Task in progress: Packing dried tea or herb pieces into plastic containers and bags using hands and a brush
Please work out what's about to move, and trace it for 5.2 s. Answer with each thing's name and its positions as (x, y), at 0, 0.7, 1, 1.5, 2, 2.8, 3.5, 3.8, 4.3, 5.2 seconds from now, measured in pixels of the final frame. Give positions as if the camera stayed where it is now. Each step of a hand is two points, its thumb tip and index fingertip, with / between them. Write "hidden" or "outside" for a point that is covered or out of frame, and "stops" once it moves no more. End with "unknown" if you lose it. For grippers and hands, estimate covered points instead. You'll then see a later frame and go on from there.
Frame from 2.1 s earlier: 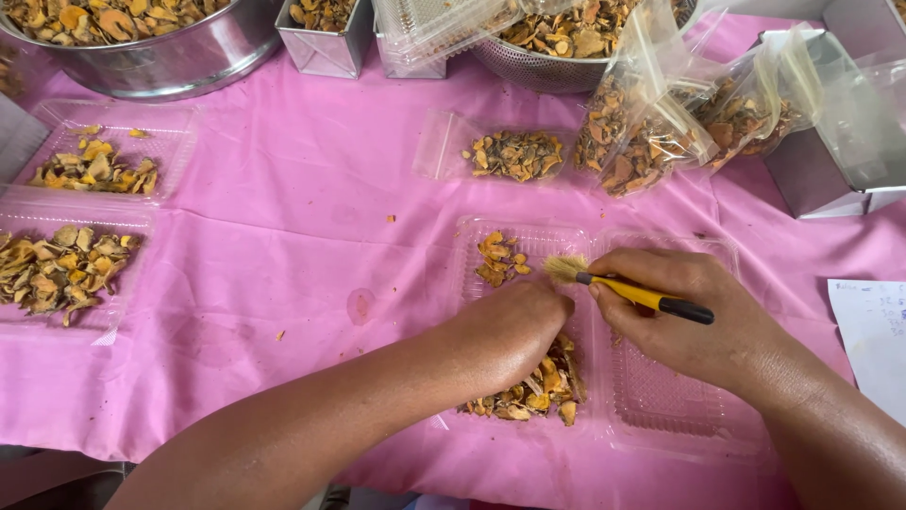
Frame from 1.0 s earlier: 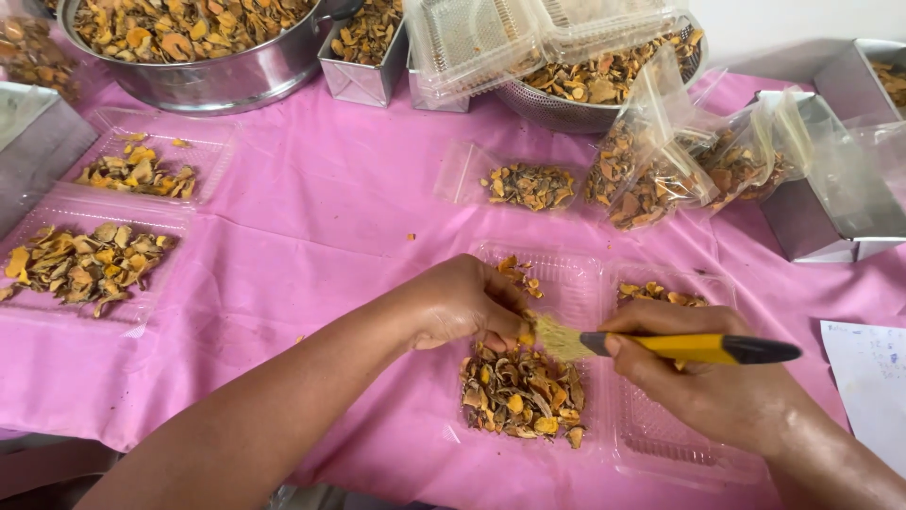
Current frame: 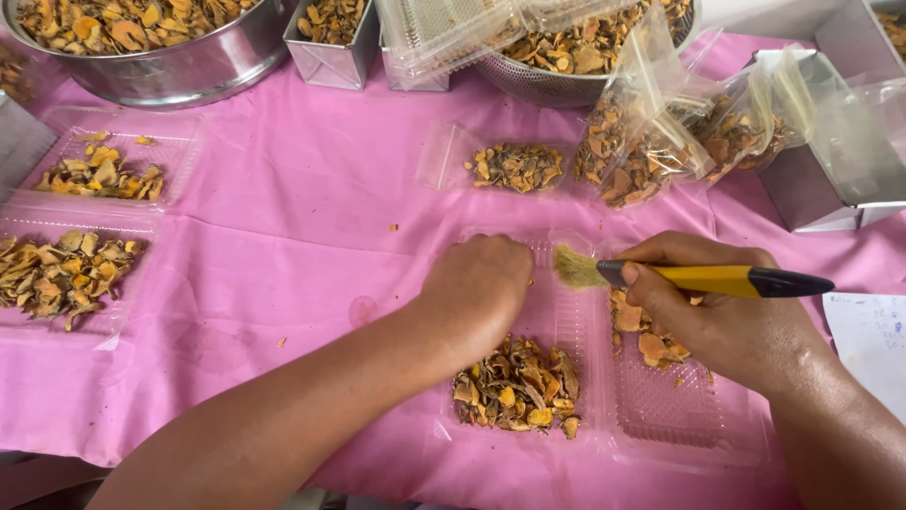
yellow-handled paintbrush: (685, 278) (676, 281) (676, 280) (707, 308) (694, 268) (694, 276) (718, 291) (668, 351) (722, 318) (716, 271)
pinch of dried herb pieces: hidden hidden hidden hidden hidden hidden (538, 322) (511, 311) (514, 303) (518, 255)
left hand: (482, 295)/(501, 299) (525, 378)/(551, 375) (545, 374)/(561, 382) (537, 304)/(512, 313) (491, 247)/(510, 255) (487, 352)/(510, 375) (542, 326)/(542, 332) (524, 296)/(525, 293) (513, 296)/(512, 286) (506, 239)/(516, 262)
right hand: (633, 272)/(616, 273) (621, 273)/(610, 274) (623, 274)/(610, 274) (645, 298)/(622, 277) (638, 256)/(630, 249) (637, 264)/(626, 256) (659, 271)/(645, 258) (600, 341)/(595, 357) (651, 289)/(625, 281) (655, 254)/(642, 257)

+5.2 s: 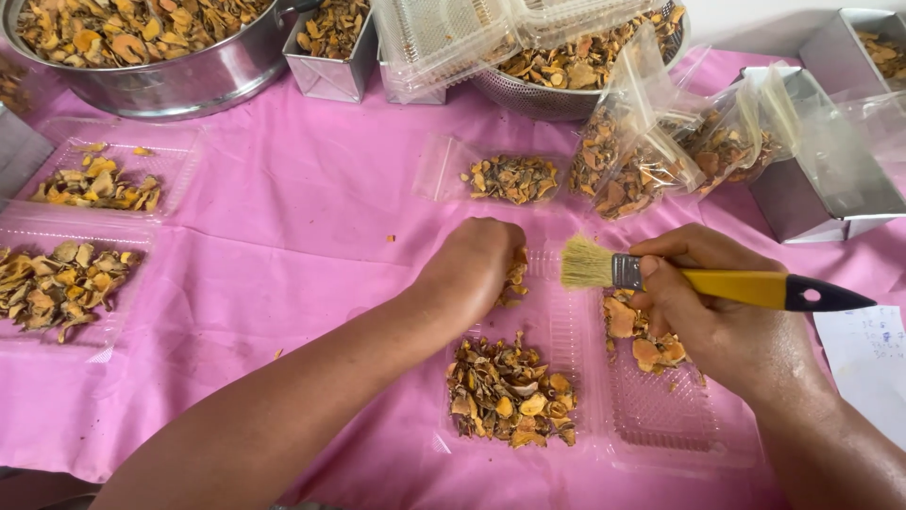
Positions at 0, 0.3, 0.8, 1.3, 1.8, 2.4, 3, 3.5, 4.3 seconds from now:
yellow-handled paintbrush: (711, 283) (717, 285) (709, 290) (709, 291) (702, 297) (702, 301) (705, 301) (683, 353) (734, 330)
pinch of dried herb pieces: hidden hidden hidden hidden hidden hidden (527, 369) (514, 330) (524, 284)
left hand: (504, 251)/(515, 273) (501, 295)/(511, 301) (500, 355)/(509, 370) (462, 365)/(483, 377) (485, 378)/(499, 394) (482, 386)/(492, 397) (489, 367)/(521, 375) (508, 319)/(523, 305) (523, 282)/(520, 265)
right hand: (651, 266)/(639, 269) (658, 262)/(646, 265) (648, 270)/(633, 268) (649, 270)/(633, 270) (644, 276)/(627, 271) (642, 280)/(625, 272) (645, 281)/(624, 270) (610, 339)/(594, 335) (667, 303)/(657, 307)

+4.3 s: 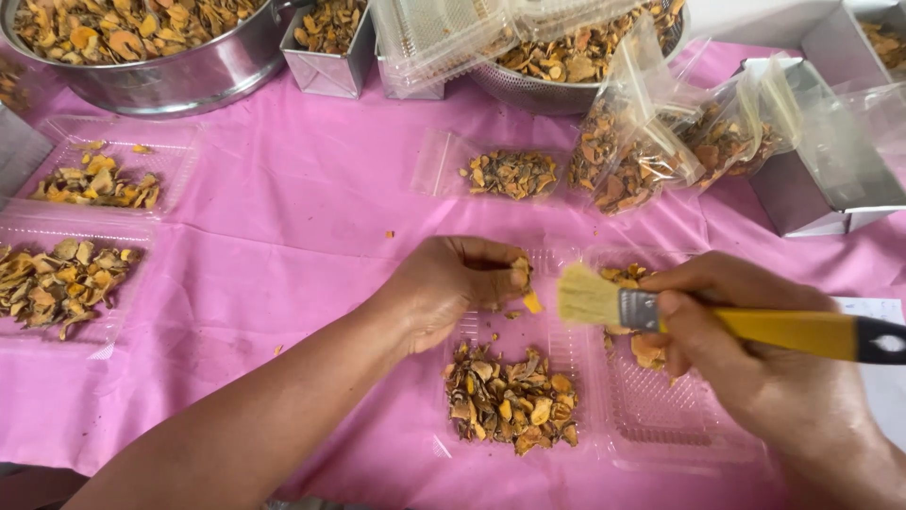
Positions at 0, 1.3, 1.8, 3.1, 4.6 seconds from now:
yellow-handled paintbrush: (733, 324) (721, 311) (726, 340) (757, 297) (730, 321)
left hand: (522, 278)/(519, 262) (520, 390)/(529, 402) (537, 338)/(548, 310) (525, 268)/(570, 262) (532, 396)/(559, 415)
right hand: (666, 298)/(656, 302) (652, 290)/(631, 281) (665, 309)/(646, 288) (694, 261)/(668, 254) (664, 296)/(644, 277)

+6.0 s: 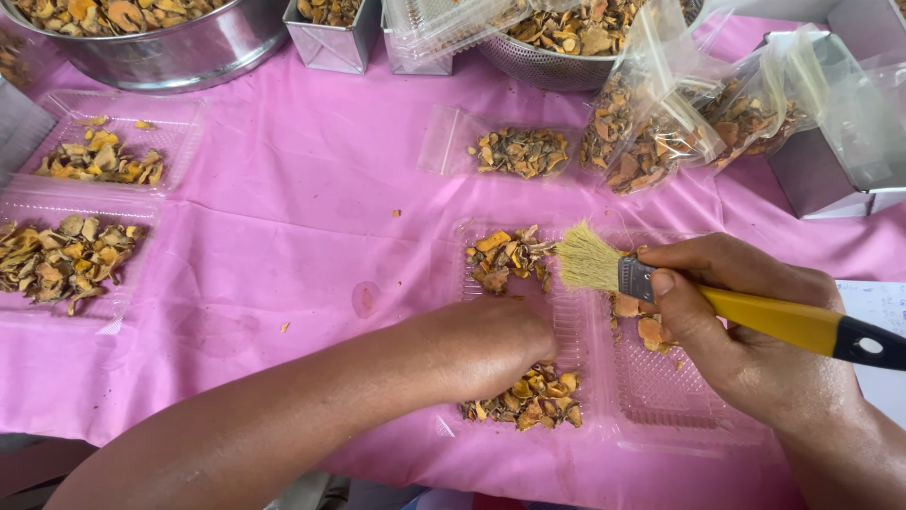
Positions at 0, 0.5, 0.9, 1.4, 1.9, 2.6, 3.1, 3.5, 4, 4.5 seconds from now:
yellow-handled paintbrush: (733, 307) (729, 308) (733, 313) (705, 396) (729, 340) (781, 299) (768, 299) (677, 307) (672, 270) (672, 267)
pinch of dried herb pieces: hidden hidden (533, 338) (523, 306) (526, 301) (542, 234) hidden hidden hidden hidden
left hand: (480, 347)/(525, 352) (484, 349)/(497, 329) (502, 330)/(526, 348) (527, 306)/(526, 295) (526, 297)/(524, 283) (502, 256)/(536, 239) (506, 235)/(526, 251) (512, 242)/(525, 256) (545, 357)/(541, 317) (514, 344)/(531, 355)
right hand: (661, 279)/(646, 260) (660, 280)/(645, 260) (665, 285)/(648, 266) (616, 374)/(597, 359) (649, 309)/(622, 290) (706, 268)/(686, 260) (697, 268)/(679, 258) (621, 287)/(609, 289) (640, 262)/(638, 277) (644, 260)/(639, 276)

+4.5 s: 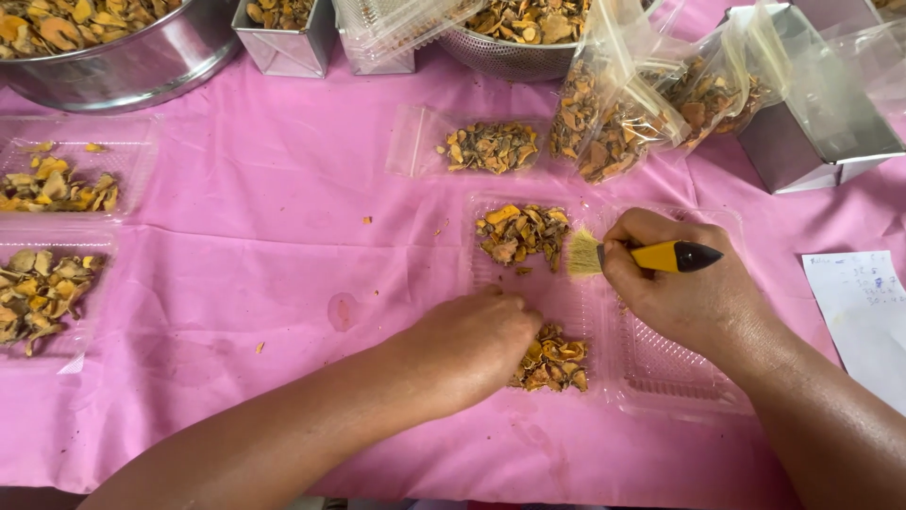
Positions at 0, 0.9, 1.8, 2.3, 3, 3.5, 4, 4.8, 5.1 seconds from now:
yellow-handled paintbrush: (646, 256) (680, 264) (698, 365) (668, 344) (685, 344) (685, 344) (672, 334) (712, 356) (704, 375)
pinch of dried herb pieces: hidden hidden (531, 286) (538, 259) hidden hidden hidden hidden hidden
left hand: (495, 346)/(513, 356) (510, 343)/(524, 354) (534, 283)/(543, 271) (532, 260)/(544, 245) (500, 226)/(509, 237) (476, 322)/(478, 342) (479, 335)/(507, 327) (531, 306)/(531, 295) (532, 295)/(541, 275)
right hand: (617, 252)/(613, 268) (634, 252)/(615, 248) (635, 342)/(617, 316) (613, 319)/(595, 298) (630, 325)/(616, 305) (634, 322)/(615, 304) (622, 313)/(609, 299) (650, 335)/(632, 300) (650, 358)/(631, 325)

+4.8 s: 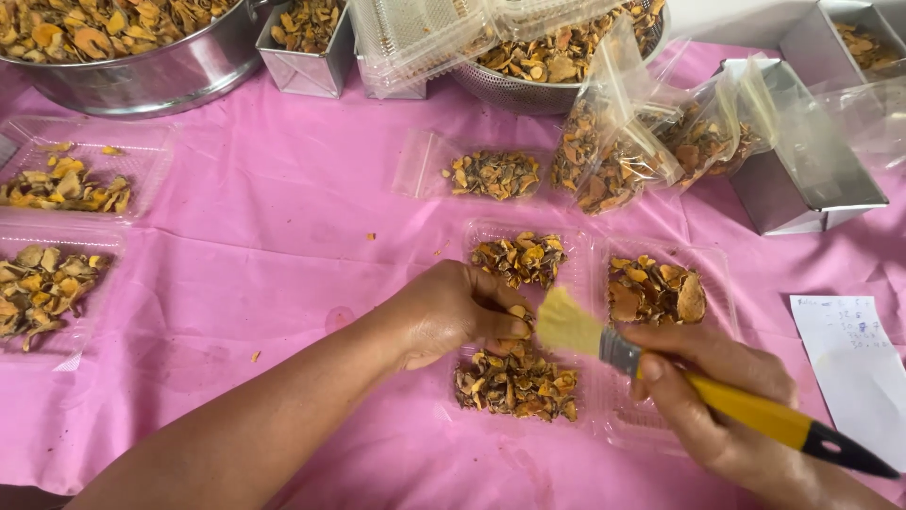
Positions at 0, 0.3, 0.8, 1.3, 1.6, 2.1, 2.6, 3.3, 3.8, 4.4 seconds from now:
yellow-handled paintbrush: (702, 390) (694, 408) (705, 358) (694, 360) (663, 356) (661, 351) (664, 354) (695, 402) (707, 350) (681, 350)
pinch of dried herb pieces: (517, 322) (519, 312) (513, 247) hidden hidden hidden hidden hidden hidden hidden
pinch of dried herb pieces: hidden hidden hidden hidden hidden hidden hidden (526, 338) (513, 297) hidden
left hand: (528, 330)/(528, 319) (529, 319)/(539, 301) (530, 243)/(533, 235) (498, 236)/(504, 256) (484, 341)/(495, 349) (504, 389)/(515, 395) (519, 308)/(500, 334) (532, 336)/(535, 327) (516, 297)/(524, 284) (501, 256)/(498, 253)
right hand: (643, 366)/(627, 331) (642, 388)/(625, 354) (649, 331)/(632, 313) (640, 334)/(628, 318) (622, 334)/(608, 318) (621, 331)/(608, 315) (621, 330)/(610, 315) (634, 381)/(615, 359) (650, 328)/(629, 312) (635, 328)/(621, 312)

